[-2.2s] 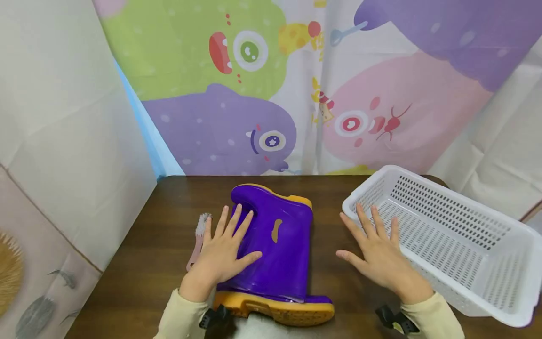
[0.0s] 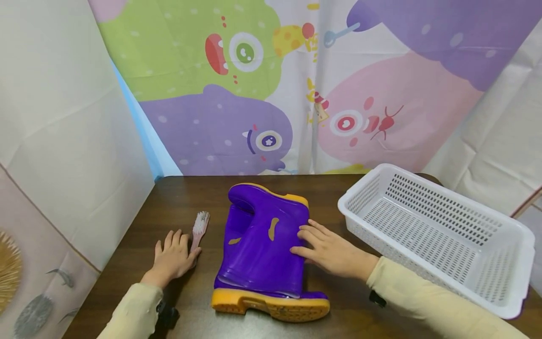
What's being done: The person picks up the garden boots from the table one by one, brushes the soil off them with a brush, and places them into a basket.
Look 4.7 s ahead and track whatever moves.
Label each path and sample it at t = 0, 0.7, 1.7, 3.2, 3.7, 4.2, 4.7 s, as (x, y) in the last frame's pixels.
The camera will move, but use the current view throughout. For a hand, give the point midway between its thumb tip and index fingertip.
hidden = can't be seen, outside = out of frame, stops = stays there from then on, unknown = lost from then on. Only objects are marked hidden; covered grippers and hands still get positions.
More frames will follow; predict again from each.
pink scrub brush: (197, 235) (198, 235) (197, 237) (203, 200) (212, 196) (229, 195) (241, 200)
purple rubber boot with yellow sole: (270, 235) (270, 235) (270, 233) (279, 192) (295, 183) (302, 179) (301, 180)
left hand: (195, 237) (188, 244) (195, 247) (207, 207) (213, 202) (221, 203) (228, 205)
right hand: (293, 250) (291, 268) (287, 263) (313, 182) (319, 158) (330, 149) (330, 147)

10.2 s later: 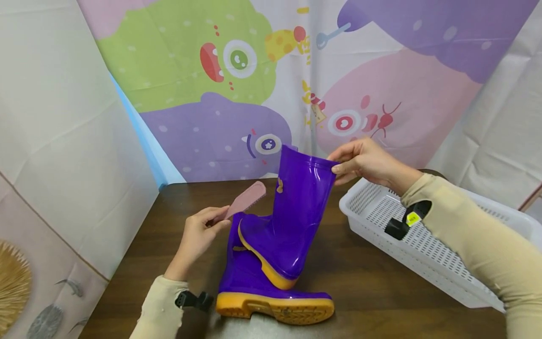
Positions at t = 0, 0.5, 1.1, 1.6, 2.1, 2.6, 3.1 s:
pink scrub brush: (240, 203) (245, 196) (261, 198) (263, 200) (259, 204) (237, 194) (256, 192)
left hand: (230, 212) (235, 206) (250, 208) (251, 209) (247, 212) (229, 205) (244, 203)

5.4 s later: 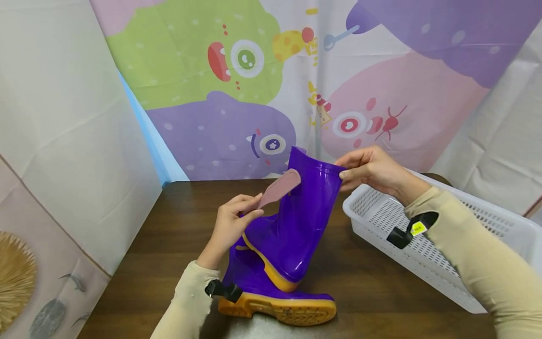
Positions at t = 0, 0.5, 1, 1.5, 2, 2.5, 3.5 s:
pink scrub brush: (272, 194) (273, 201) (263, 202) (245, 205) (228, 204) (216, 204) (206, 199)
purple rubber boot with yellow sole: (297, 226) (299, 226) (299, 226) (299, 226) (300, 225) (298, 224) (283, 209)
left hand: (260, 201) (260, 206) (251, 205) (234, 208) (219, 210) (211, 212) (201, 209)
right hand: (330, 173) (330, 174) (333, 173) (335, 174) (337, 175) (333, 173) (295, 148)

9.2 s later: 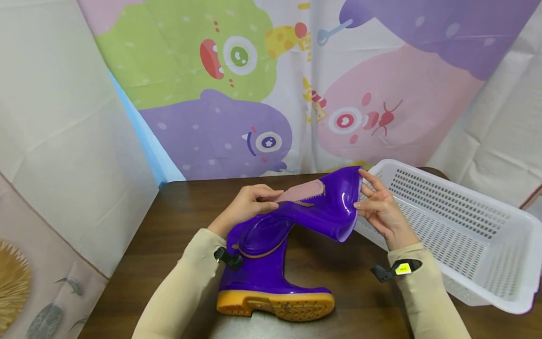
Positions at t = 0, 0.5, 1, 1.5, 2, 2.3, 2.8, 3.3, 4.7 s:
pink scrub brush: (293, 195) (298, 206) (289, 208) (279, 206) (267, 204) (259, 199) (289, 195) (291, 205) (271, 202)
left hand: (277, 197) (283, 205) (276, 207) (267, 206) (255, 203) (247, 198) (273, 196) (278, 204) (258, 201)

